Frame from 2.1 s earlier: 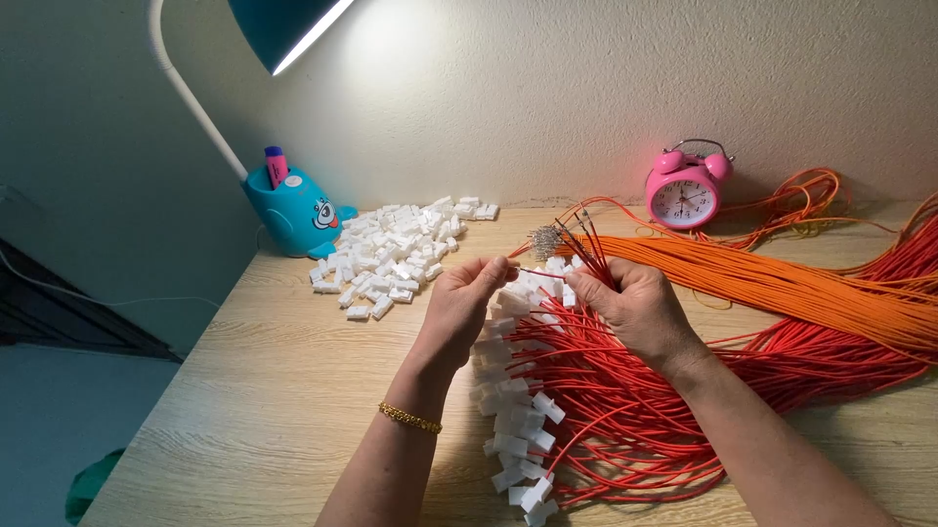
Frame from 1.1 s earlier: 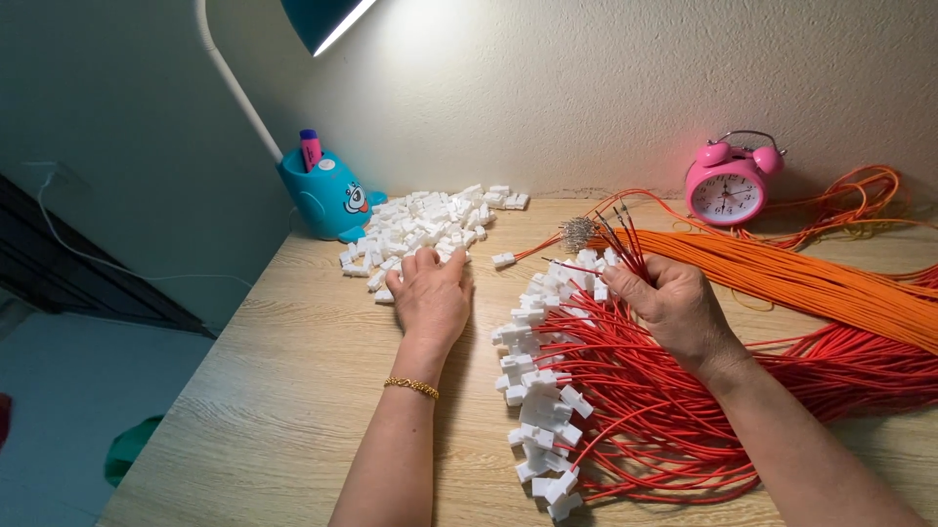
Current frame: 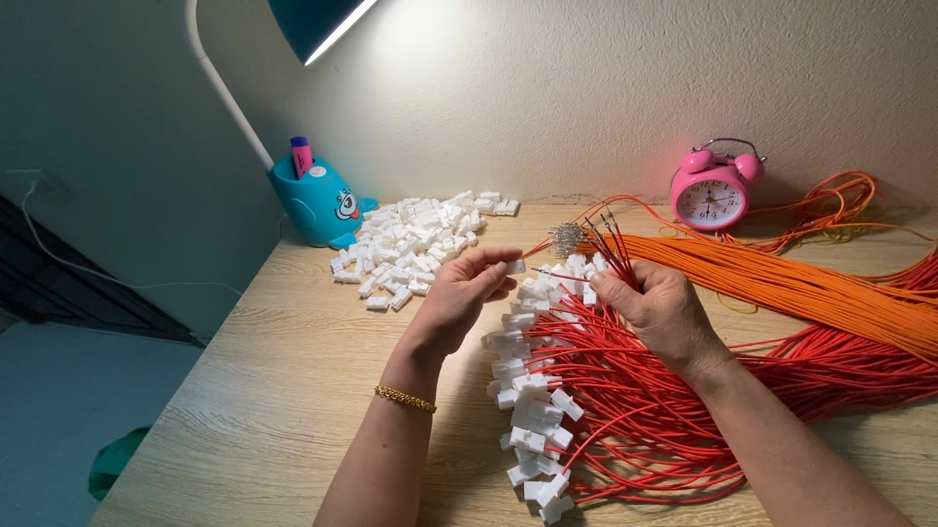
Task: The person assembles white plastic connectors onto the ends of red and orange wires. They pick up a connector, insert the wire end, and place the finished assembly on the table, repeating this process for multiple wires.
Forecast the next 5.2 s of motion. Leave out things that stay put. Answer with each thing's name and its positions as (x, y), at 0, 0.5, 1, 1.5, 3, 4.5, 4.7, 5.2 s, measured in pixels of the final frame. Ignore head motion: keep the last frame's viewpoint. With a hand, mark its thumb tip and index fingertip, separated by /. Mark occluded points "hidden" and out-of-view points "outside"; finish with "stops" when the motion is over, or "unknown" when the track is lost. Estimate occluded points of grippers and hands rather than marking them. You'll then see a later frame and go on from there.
white plastic connector: (514, 266) (523, 271) (528, 275) (536, 273) (547, 270) stops
left hand: (505, 265)/(518, 249) (511, 268)/(520, 256) (519, 270)/(525, 259) (529, 269)/(531, 260) (540, 270)/(542, 256) stops

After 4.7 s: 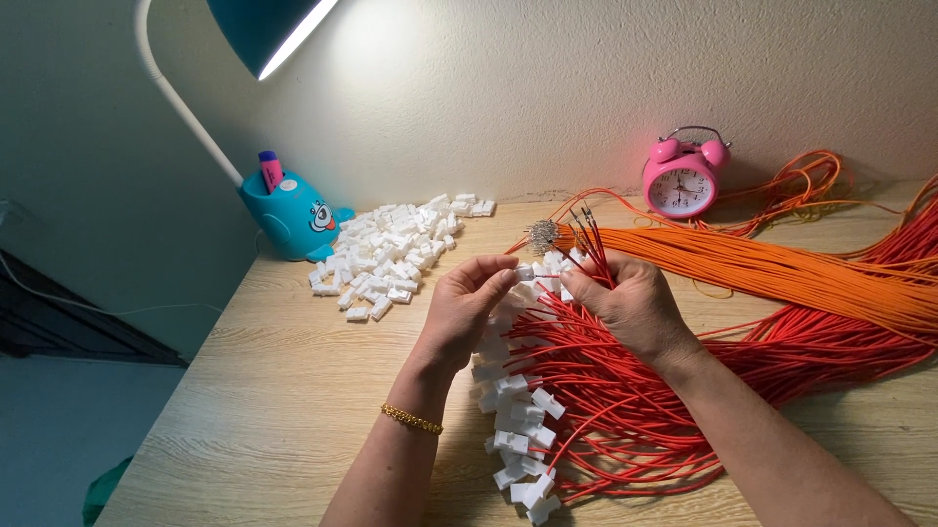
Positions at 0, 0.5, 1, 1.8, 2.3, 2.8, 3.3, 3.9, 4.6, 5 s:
bunch of red wires: (599, 271) (599, 271) (594, 273) (594, 274) (594, 274) (590, 278) (585, 280) (583, 279) (568, 285) (581, 274)
left hand: (518, 273)/(517, 259) (517, 272)/(516, 258) (524, 275)/(523, 262) (532, 283)/(523, 264) (531, 283)/(523, 263) (531, 284)/(525, 262) (536, 287)/(532, 268) (538, 289)/(535, 271) (521, 269)/(523, 262) (502, 265)/(502, 253)
right hand: (562, 281)/(568, 287) (559, 278)/(566, 285) (552, 280)/(559, 290) (553, 281)/(558, 289) (552, 281)/(560, 288) (550, 278)/(556, 278) (552, 288)/(560, 288) (552, 288)/(556, 290) (547, 291)/(560, 305) (545, 283)/(552, 293)

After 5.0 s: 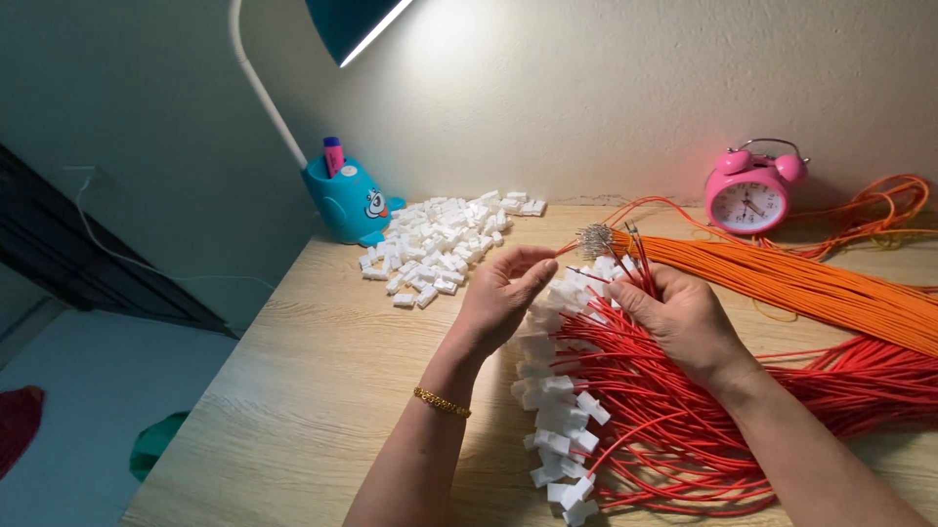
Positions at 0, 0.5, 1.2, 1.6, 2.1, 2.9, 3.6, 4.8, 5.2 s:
bunch of red wires: (642, 281) (637, 285) (637, 287) (635, 284) (636, 287) (645, 284) (644, 288) (618, 292) (625, 292)
white plastic connector: hidden hidden hidden (502, 253) (522, 260) (556, 265) (571, 273) hidden hidden
left hand: (559, 265)/(559, 253) (456, 287)/(448, 271) (475, 289)/(476, 290) (502, 252)/(504, 239) (534, 252)/(532, 243) (549, 266)/(550, 241) (570, 278)/(568, 250) (590, 280)/(589, 265) (584, 280)/(583, 276)
right hand: (604, 287)/(609, 298) (606, 287)/(610, 298) (607, 288)/(610, 298) (605, 289)/(609, 296) (604, 287)/(610, 296) (608, 289)/(616, 296) (608, 291)/(614, 290) (597, 298)/(601, 316) (593, 295)/(601, 312)

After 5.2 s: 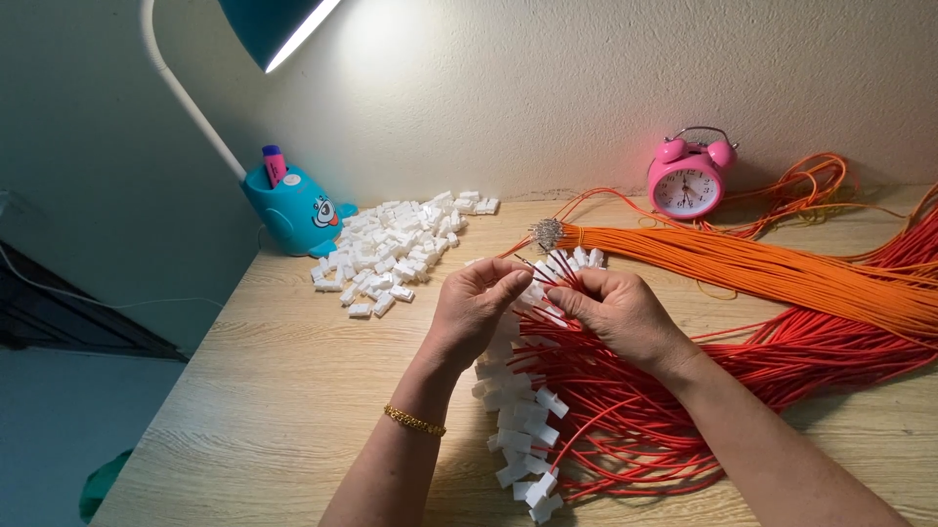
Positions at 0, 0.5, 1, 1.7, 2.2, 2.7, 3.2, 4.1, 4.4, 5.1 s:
white plastic connector: hidden hidden hidden hidden hidden (488, 260) (498, 263) (516, 270) (515, 271) (522, 278)
left hand: (533, 275)/(532, 271) (520, 274)/(525, 265) (397, 270)/(405, 260) (421, 292)/(418, 280) (426, 280)/(420, 265) (482, 265)/(482, 240) (492, 265)/(495, 244) (512, 272)/(515, 255) (513, 274)/(516, 257) (523, 280)/(523, 269)
right hand: (542, 290)/(551, 305) (550, 286)/(555, 295) (555, 277)/(562, 297) (556, 281)/(560, 297) (557, 279)/(559, 293) (561, 280)/(560, 286) (561, 282)/(566, 286) (563, 284)/(566, 284) (560, 285)/(563, 284) (553, 287)/(558, 293)

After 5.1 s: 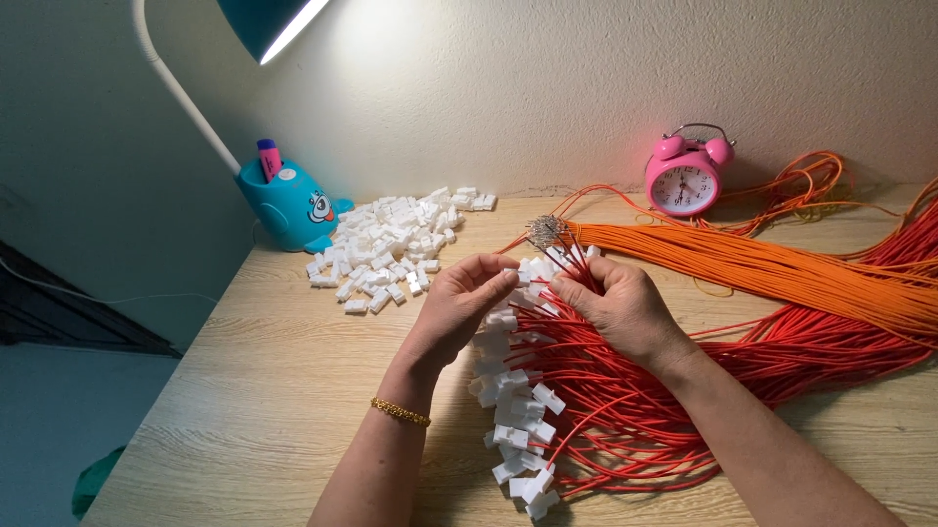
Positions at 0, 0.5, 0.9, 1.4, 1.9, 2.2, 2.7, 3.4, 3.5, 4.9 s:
bunch of red wires: (582, 275) (563, 277) (577, 270) (577, 266) (576, 273) (576, 273) (584, 269) (592, 268) stops
white plastic connector: hidden hidden hidden hidden hidden hidden (468, 261) (496, 260) (496, 261) (507, 267)
left hand: (521, 276)/(521, 265) (518, 262)/(523, 241) (511, 261)/(517, 264) (436, 254)/(440, 240) (435, 290)/(422, 283) (442, 293)/(438, 281) (466, 270)/(463, 244) (497, 270)/(492, 243) (497, 270)/(491, 241) (509, 279)/(501, 240)
right hand: (552, 283)/(556, 289) (546, 283)/(547, 298) (555, 278)/(557, 292) (557, 272)/(554, 286) (557, 278)/(555, 289) (559, 281)/(556, 288) (560, 276)/(562, 289) (567, 278)/(572, 293) stops

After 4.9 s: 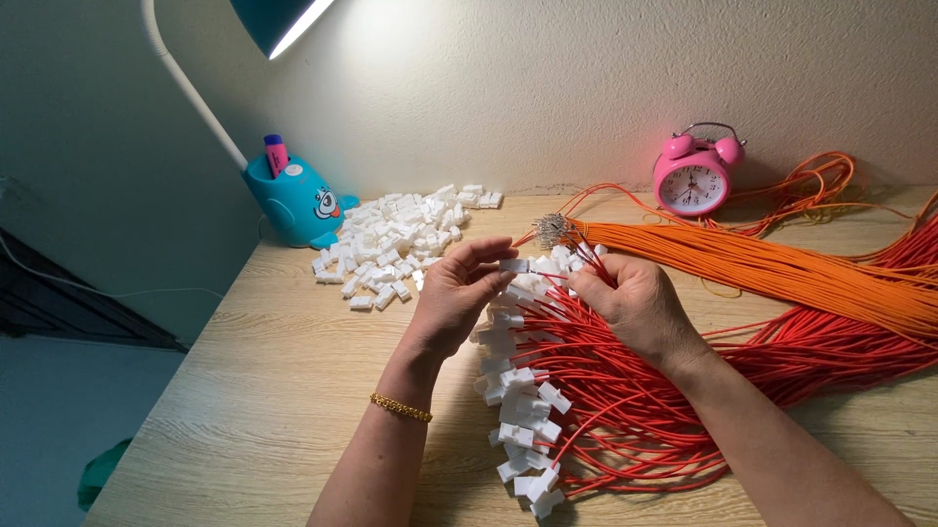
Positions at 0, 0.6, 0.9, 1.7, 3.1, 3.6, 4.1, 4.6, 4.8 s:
bunch of red wires: (601, 271) (601, 273) (602, 273) (603, 272) (595, 274) (594, 268) (567, 280) stops
white plastic connector: (514, 265) (518, 270) (520, 268) (522, 272) (529, 275) (527, 288) hidden hidden hidden
left hand: (516, 277)/(509, 238) (519, 281)/(516, 243) (522, 279)/(517, 240) (520, 278)/(519, 242) (530, 281)/(525, 245) (520, 292)/(518, 253) (563, 284)/(553, 261) (553, 285)/(549, 279) (545, 288)/(544, 286)
right hand: (573, 281)/(580, 297) (570, 281)/(577, 294) (571, 275)/(574, 286) (569, 283)/(578, 296) (564, 282)/(566, 284) (569, 267)/(568, 288) (553, 289)/(545, 298) (549, 292)/(540, 292) (550, 290)/(545, 280)

